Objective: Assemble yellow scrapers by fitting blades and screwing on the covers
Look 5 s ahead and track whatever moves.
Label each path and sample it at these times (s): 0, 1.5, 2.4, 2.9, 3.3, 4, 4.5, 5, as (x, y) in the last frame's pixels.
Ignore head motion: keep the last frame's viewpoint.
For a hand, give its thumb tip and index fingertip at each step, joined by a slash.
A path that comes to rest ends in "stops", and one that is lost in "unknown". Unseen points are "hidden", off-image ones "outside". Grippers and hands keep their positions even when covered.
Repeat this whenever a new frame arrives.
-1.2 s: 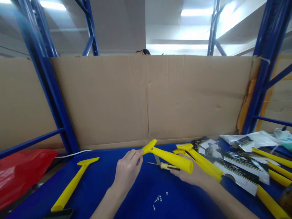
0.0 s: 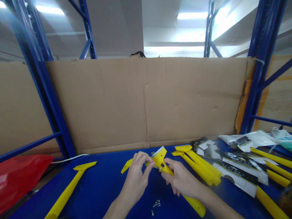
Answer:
yellow scraper with blade: (179, 185) (138, 146) (147, 149) (146, 152) (138, 150) (130, 151) (130, 151) (131, 147)
yellow and black screwdriver: (161, 170) (161, 170) (161, 170) (164, 171) (167, 172) (167, 155) (166, 156) (164, 155)
left hand: (153, 163)/(154, 168) (150, 161)/(149, 159) (161, 170)/(160, 167) (162, 171)/(161, 167) (154, 167)/(153, 163) (146, 163)/(145, 160) stops
right hand: (162, 173)/(160, 168) (163, 201)/(157, 200) (161, 165)/(160, 171) (161, 162)/(162, 157) (172, 173)/(170, 163) (177, 150)/(175, 148) (175, 152)/(173, 150) (174, 156)/(169, 147)

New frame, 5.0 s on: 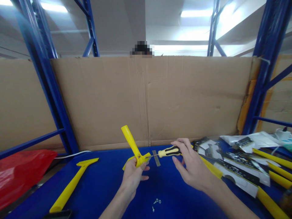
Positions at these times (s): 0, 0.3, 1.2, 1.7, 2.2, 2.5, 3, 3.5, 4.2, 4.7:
yellow scraper with blade: (133, 145) (132, 144) (134, 144) (132, 142) (131, 142) (133, 142) (134, 142) (133, 142) (137, 141) (137, 137)
yellow and black screwdriver: (167, 152) (166, 157) (167, 158) (166, 156) (165, 156) (167, 158) (167, 158) (166, 157) (168, 160) (164, 165)
left hand: (147, 162)/(146, 158) (145, 162)/(144, 157) (142, 162)/(142, 156) (141, 162)/(141, 156) (140, 160)/(141, 156) (141, 162)/(141, 157) (141, 162)/(142, 156) (141, 161)/(141, 155) (140, 157)/(141, 152) (140, 155)/(141, 149)
right hand: (176, 154)/(170, 146) (173, 155)/(170, 144) (174, 153)/(172, 140) (175, 151)/(171, 141) (172, 154)/(169, 142) (174, 152)/(171, 140) (175, 151)/(172, 141) (173, 154)/(168, 152) (174, 155)/(172, 163) (163, 169)/(162, 168)

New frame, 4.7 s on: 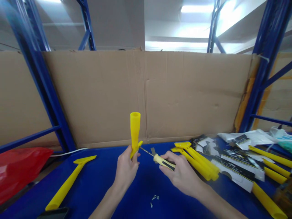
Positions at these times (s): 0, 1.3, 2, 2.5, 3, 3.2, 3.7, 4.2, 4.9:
yellow and black screwdriver: (162, 162) (160, 191) stops
yellow scraper handle: (200, 158) (191, 150) (156, 161) (172, 144) (170, 152) (169, 154) (167, 154) (165, 157) (163, 164)
metal scraper blade: (154, 152) (154, 152) (153, 156) (152, 158) (145, 158) (138, 142) (143, 141) (148, 145) (146, 149)
right hand: (161, 166)/(161, 164) (194, 152)/(191, 150) (152, 166)/(149, 156) (172, 152)/(168, 141) (171, 154)/(169, 154) (172, 157)/(171, 155) (171, 157)/(169, 154) (168, 160)/(166, 157) (163, 169)/(164, 169)

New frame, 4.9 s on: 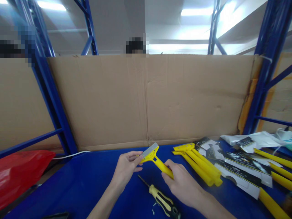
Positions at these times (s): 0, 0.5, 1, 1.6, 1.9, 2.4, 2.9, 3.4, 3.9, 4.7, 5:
yellow scraper handle: (164, 168) (178, 187) (179, 184) (179, 187) (176, 191) (175, 193) (175, 193) (179, 188) (180, 186) (177, 190) (177, 189)
metal scraper blade: (147, 153) (163, 157) (162, 158) (160, 160) (157, 163) (162, 160) (156, 160) (162, 153) (162, 153) (159, 155) (158, 158)
yellow blade cover: (132, 161) (132, 161) (130, 161) (140, 152) (141, 153) (156, 167) (160, 165) (163, 159) (164, 158) (162, 161) (161, 162)
left hand: (146, 155)/(143, 152) (157, 161)/(155, 159) (129, 162)/(127, 162) (141, 150)/(138, 150) (143, 147)/(141, 146) (157, 159)/(155, 162) (159, 157)/(155, 158) (152, 161)/(153, 161) (155, 201)/(161, 204) (157, 164)/(155, 163) (157, 165)/(155, 159)
right hand: (164, 173)/(165, 174) (162, 157)/(162, 173) (164, 156)/(166, 173) (164, 163)/(165, 173) (162, 173)/(161, 175) (162, 179)/(160, 175) (159, 165)/(159, 174) (164, 160)/(164, 167) (166, 159)/(166, 165) (162, 164)/(161, 170) (161, 164)/(162, 170)

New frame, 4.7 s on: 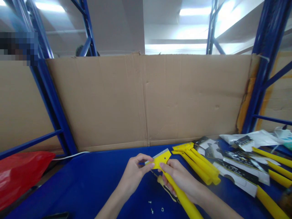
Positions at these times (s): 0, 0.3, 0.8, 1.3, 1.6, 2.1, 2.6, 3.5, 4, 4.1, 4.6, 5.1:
yellow and black screwdriver: (165, 186) (165, 186) (165, 186) (165, 186) (165, 186) (165, 186) (165, 186) (166, 160) (162, 164) (163, 164) (162, 163) (162, 160)
yellow scraper handle: (176, 189) (175, 188) (181, 183) (145, 136) (147, 142) (151, 143) (159, 144) (141, 146) (144, 145) (143, 144) (144, 142) (144, 140)
metal scraper blade: (158, 155) (157, 157) (162, 154) (152, 154) (154, 160) (155, 164) (152, 163) (147, 162) (151, 162) (151, 162) (149, 161) (148, 159)
left hand: (156, 164)/(154, 163) (156, 165)/(154, 159) (149, 169)/(158, 163) (146, 156)/(145, 155) (148, 161)/(148, 159) (152, 163)/(151, 161) (159, 165)/(158, 165) (143, 162)/(144, 161) (146, 162)/(146, 161) (146, 162)/(146, 161) (146, 162)/(145, 159) (144, 161)/(144, 157)
right hand: (161, 163)/(160, 170) (160, 163)/(161, 170) (165, 160)/(164, 173) (151, 197)/(150, 198) (155, 201)/(154, 205) (156, 166)/(153, 171) (157, 163)/(156, 168) (170, 162)/(167, 159) (166, 164)/(162, 165) (167, 164)/(162, 165) (173, 166)/(166, 161) (170, 157)/(167, 147)

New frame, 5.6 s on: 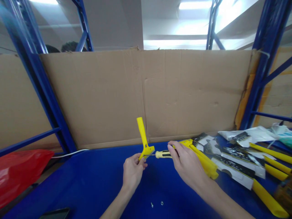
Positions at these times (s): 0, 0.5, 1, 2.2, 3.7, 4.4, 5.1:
yellow and black screwdriver: (163, 155) (162, 154) (162, 152) (162, 156) (161, 156) (162, 160) (167, 168)
yellow scraper handle: (144, 137) (143, 138) (141, 138) (143, 137) (143, 134) (145, 131) (170, 151)
left hand: (144, 157)/(144, 154) (144, 158)/(144, 154) (143, 158)/(143, 154) (142, 157)/(143, 154) (140, 154)/(142, 150) (139, 153)/(142, 149) (138, 157)/(145, 152)
right hand: (170, 149)/(167, 141) (168, 151)/(165, 139) (169, 149)/(167, 138) (173, 156)/(165, 154) (165, 156)/(164, 157) (163, 159)/(164, 164) (172, 146)/(169, 156)

